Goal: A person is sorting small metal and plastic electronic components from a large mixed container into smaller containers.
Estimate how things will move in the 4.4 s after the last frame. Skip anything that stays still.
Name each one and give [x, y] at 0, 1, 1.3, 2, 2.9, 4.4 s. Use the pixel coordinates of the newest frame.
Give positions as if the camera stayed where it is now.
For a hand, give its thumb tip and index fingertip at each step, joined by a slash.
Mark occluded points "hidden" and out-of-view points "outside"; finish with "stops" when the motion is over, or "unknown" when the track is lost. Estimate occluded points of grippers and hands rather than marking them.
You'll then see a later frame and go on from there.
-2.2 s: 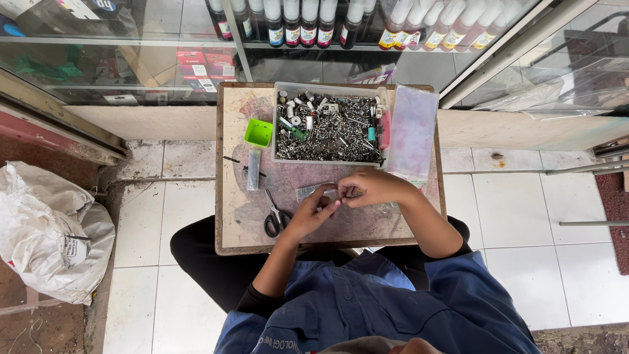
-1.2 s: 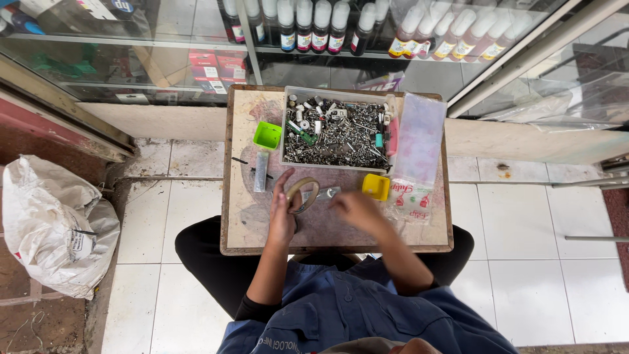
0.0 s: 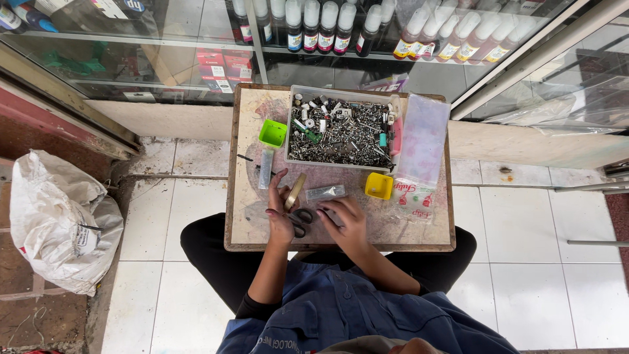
roll of clear tape: [295, 192] [314, 194] [315, 194] [322, 198] [310, 185] [316, 187]
black-handled scissors: [296, 219] [296, 219] [296, 219] [296, 219] [296, 219] [345, 239]
left hand: [263, 215]/[284, 173] [296, 206]/[312, 171] [296, 204]/[314, 168] [317, 206]/[317, 179] [333, 203]/[320, 201] [310, 238]/[314, 215]
right hand: [318, 210]/[318, 202] [323, 193]/[323, 192] [311, 211]/[315, 192] [342, 188]/[343, 190] [329, 201]/[330, 201] [355, 259]/[328, 244]

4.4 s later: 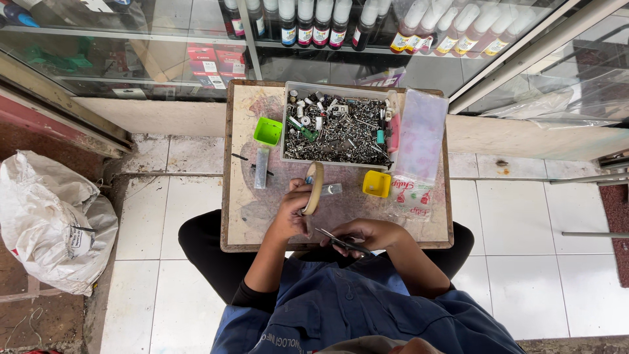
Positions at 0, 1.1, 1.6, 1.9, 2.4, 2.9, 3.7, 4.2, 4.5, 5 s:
roll of clear tape: [313, 188] [329, 198] [290, 186] [271, 187] [281, 190] [262, 195] [280, 205] [270, 207] stops
black-handled scissors: [343, 242] [344, 239] [343, 214] [301, 222] [297, 219] stops
left hand: [307, 240]/[310, 216] [319, 248]/[319, 223] [298, 242]/[299, 212] [296, 244]/[286, 209] [313, 248]/[298, 211] [288, 209]/[278, 208] [294, 231]/[284, 218] [281, 229]/[267, 208] [317, 200]/[313, 184] [326, 196]/[324, 184]
right hand: [352, 260]/[325, 245] [351, 259]/[327, 244] [337, 235]/[325, 195] [303, 227]/[297, 207] [313, 236]/[306, 230] [347, 198]/[344, 192] [325, 195]/[323, 177] [326, 194]/[321, 176] [327, 195]/[319, 174] [333, 191]/[347, 150]

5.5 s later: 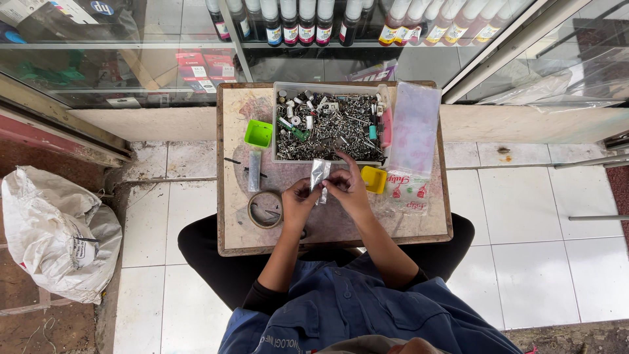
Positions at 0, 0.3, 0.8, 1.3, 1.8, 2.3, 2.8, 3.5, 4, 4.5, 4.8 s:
small clear plastic packet: [319, 178] [319, 175] [319, 177] [331, 187] [332, 187] [328, 194] [324, 191] [321, 187] [322, 189] [300, 180] [289, 180]
left hand: [320, 186]/[319, 184] [322, 185]/[320, 179] [329, 191]/[318, 168] [330, 197]/[323, 172] [328, 193]/[325, 185] [327, 196]/[325, 187] [324, 193]/[322, 184] [325, 192]/[321, 184] [327, 197]/[323, 186] [309, 185]/[304, 185] [298, 180]/[299, 179]
right hand: [324, 183]/[339, 151] [323, 184]/[340, 153] [333, 182]/[339, 156] [335, 176]/[348, 142] [339, 171]/[332, 174] [325, 191]/[332, 186] [324, 183]/[327, 189] [326, 193]/[325, 188] [328, 196]/[315, 175] [309, 183]/[309, 174] [297, 184]/[298, 172]

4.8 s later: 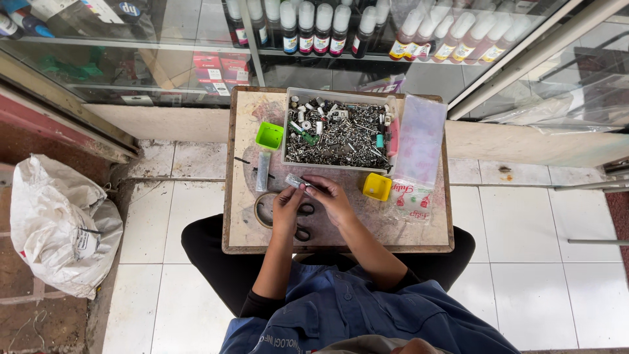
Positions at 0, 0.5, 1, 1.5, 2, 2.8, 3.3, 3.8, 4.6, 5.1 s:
small clear plastic packet: [297, 182] [249, 167] [249, 159] [250, 152] hidden hidden [253, 167] stops
small green plastic cup: [269, 136] [269, 136] [269, 136] [269, 136] [269, 136] [261, 140] [334, 194] [333, 192] [329, 189] [322, 192]
left hand: [306, 183]/[307, 183] [258, 171]/[247, 164] [270, 183]/[258, 163] [271, 174]/[256, 155] [270, 168]/[255, 149] [277, 148]/[242, 130] [343, 213]/[323, 174] [337, 205]/[323, 180] [334, 200]/[315, 175] [329, 204]/[311, 179]
right hand: [305, 187]/[306, 176] [312, 193]/[308, 186] [322, 186]/[308, 192] [328, 187]/[310, 193] [339, 197]/[324, 202] [378, 200]/[375, 196] [360, 160]/[359, 156] [345, 163]/[347, 160] [351, 157]/[345, 151] [341, 162]/[342, 159]

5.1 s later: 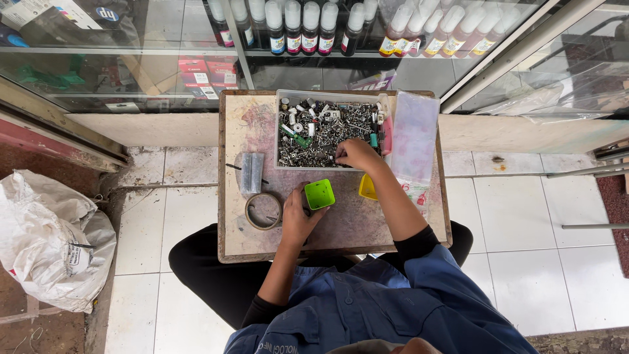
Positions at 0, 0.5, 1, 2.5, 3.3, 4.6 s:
small green plastic cup: [318, 195] [321, 196] [323, 191] [329, 186] stops
left hand: [326, 206]/[306, 182] [326, 207]/[308, 184] [328, 204]/[309, 179] [316, 153]/[317, 148] [326, 187]/[327, 182] [314, 169]/[313, 158]
right hand: [336, 162]/[337, 159] [338, 161]/[339, 159] [343, 154]/[342, 149] [360, 158]/[358, 162] [348, 160]/[343, 155] [340, 176]/[337, 171]

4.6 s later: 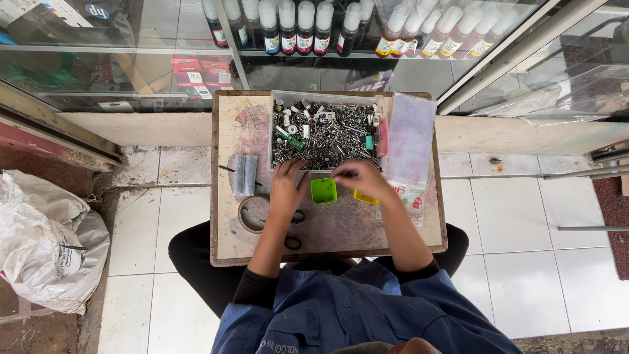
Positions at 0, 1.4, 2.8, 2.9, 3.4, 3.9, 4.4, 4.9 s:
left hand: [308, 173]/[307, 162] [322, 175]/[321, 168] [297, 193]/[301, 189] [295, 191]/[298, 187] [301, 176]/[301, 168] [305, 172]/[305, 165] [302, 167]/[304, 161] [309, 159]/[315, 149]
right hand: [335, 180]/[331, 175] [347, 154]/[345, 154] [334, 164]/[333, 160] [338, 161]/[336, 157] [342, 170]/[339, 165] [333, 183]/[330, 177] [341, 170]/[339, 160] [351, 162]/[348, 156]

